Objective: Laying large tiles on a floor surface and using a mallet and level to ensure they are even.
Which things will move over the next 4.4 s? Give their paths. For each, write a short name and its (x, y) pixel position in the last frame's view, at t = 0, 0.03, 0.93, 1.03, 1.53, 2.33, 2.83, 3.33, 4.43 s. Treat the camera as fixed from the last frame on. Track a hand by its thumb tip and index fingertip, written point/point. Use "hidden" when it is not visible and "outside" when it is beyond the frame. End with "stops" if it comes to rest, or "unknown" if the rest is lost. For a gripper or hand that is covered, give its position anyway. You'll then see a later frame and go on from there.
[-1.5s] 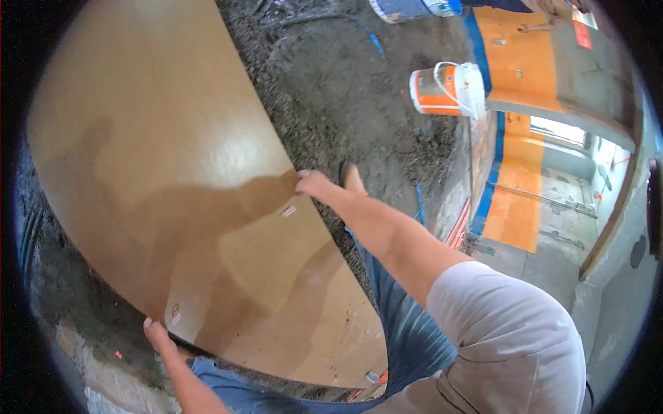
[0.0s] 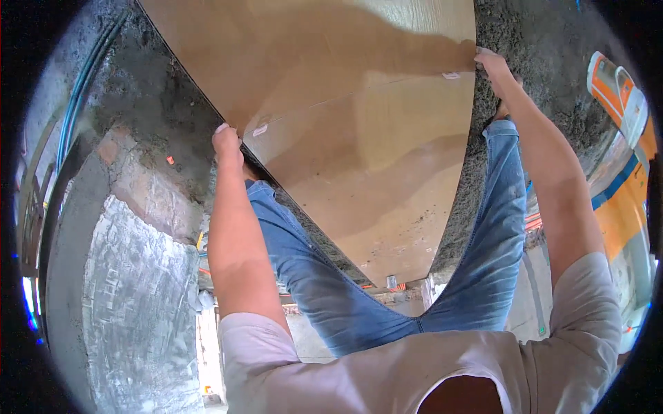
large wood-look tile with grey back: (311, 36) (306, 33) outside outside outside outside outside outside hidden
left hand: (231, 132)/(234, 126) (231, 132)/(234, 125) (227, 131)/(233, 128) (226, 133)/(232, 131) (226, 137)/(230, 131) (229, 137)/(232, 143) (233, 156)/(236, 152) (257, 173)/(258, 162) outside/(533, 401)
right hand: (474, 57)/(469, 49) (474, 57)/(469, 50) (471, 64)/(463, 56) (468, 60)/(462, 53) (469, 61)/(461, 55) (480, 65)/(481, 59) (506, 76)/(504, 74) (551, 113)/(548, 105) (645, 176)/(641, 164)

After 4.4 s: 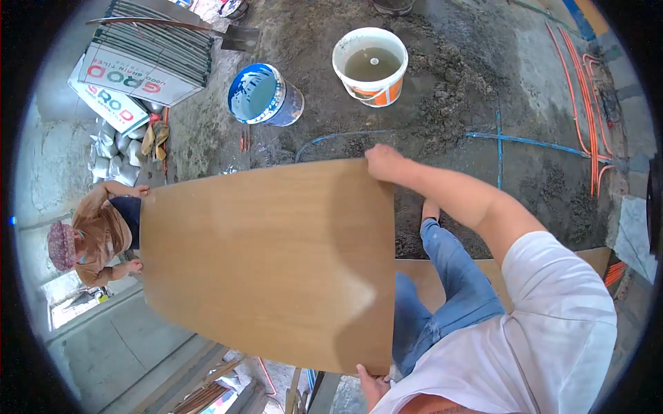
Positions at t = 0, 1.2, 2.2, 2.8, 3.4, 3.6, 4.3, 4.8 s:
large wood-look tile with grey back: (259, 257) (346, 86) (365, 7) (327, 66) (341, 93) (366, 82) stops
left hand: (357, 366)/(367, 360) (468, 203)/(475, 217) (424, 66)/(432, 68) (416, 134)/(423, 142) (424, 152)/(430, 158) (450, 160)/(455, 162) (494, 190)/(489, 193) (434, 78)/(420, 73)
right hand: (375, 163)/(374, 161) (428, 88)/(427, 90) outside (434, 39)/(437, 47) (444, 71)/(446, 76) (470, 90)/(473, 94) (498, 146)/(498, 146) (522, 138)/(523, 139)

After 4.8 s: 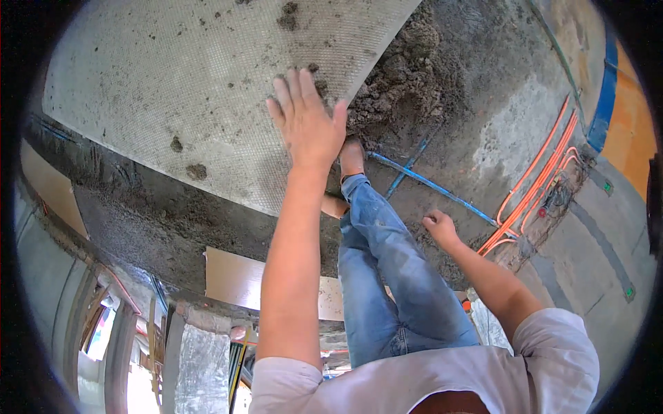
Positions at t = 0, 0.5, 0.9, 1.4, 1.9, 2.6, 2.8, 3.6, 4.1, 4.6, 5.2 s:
left hand: (333, 96)/(310, 75) (413, 178)/(415, 157) (379, 304)/(375, 297) (440, 306)/(434, 302) (467, 293)/(464, 285) (492, 268)/(490, 265) (508, 270)/(505, 265) (436, 393)/(437, 390) (305, 398)/(305, 395) (257, 394)/(254, 388) (256, 370)/(257, 366)
right hand: (425, 220)/(427, 218) (442, 227)/(443, 227) (467, 209)/(461, 180) (387, 280)/(369, 261) (221, 233)/(223, 229) (347, 369)/(343, 364) (354, 372)/(350, 367) (287, 381)/(285, 375) (300, 400)/(303, 394) (289, 376)/(291, 372) (348, 375)/(347, 375)

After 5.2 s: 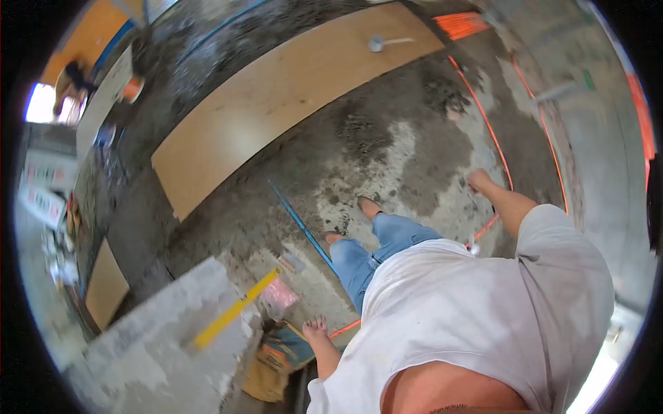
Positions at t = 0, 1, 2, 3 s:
yellow spirit level: (234, 310) (234, 310) (241, 312) (420, 158)
left hand: (303, 321)/(309, 317) (181, 340)/(189, 339) (234, 342)/(231, 334) (331, 211)/(332, 183)
right hand: (468, 182)/(469, 185) (383, 136)/(387, 140) (366, 201)/(369, 203) (447, 176)/(435, 176)

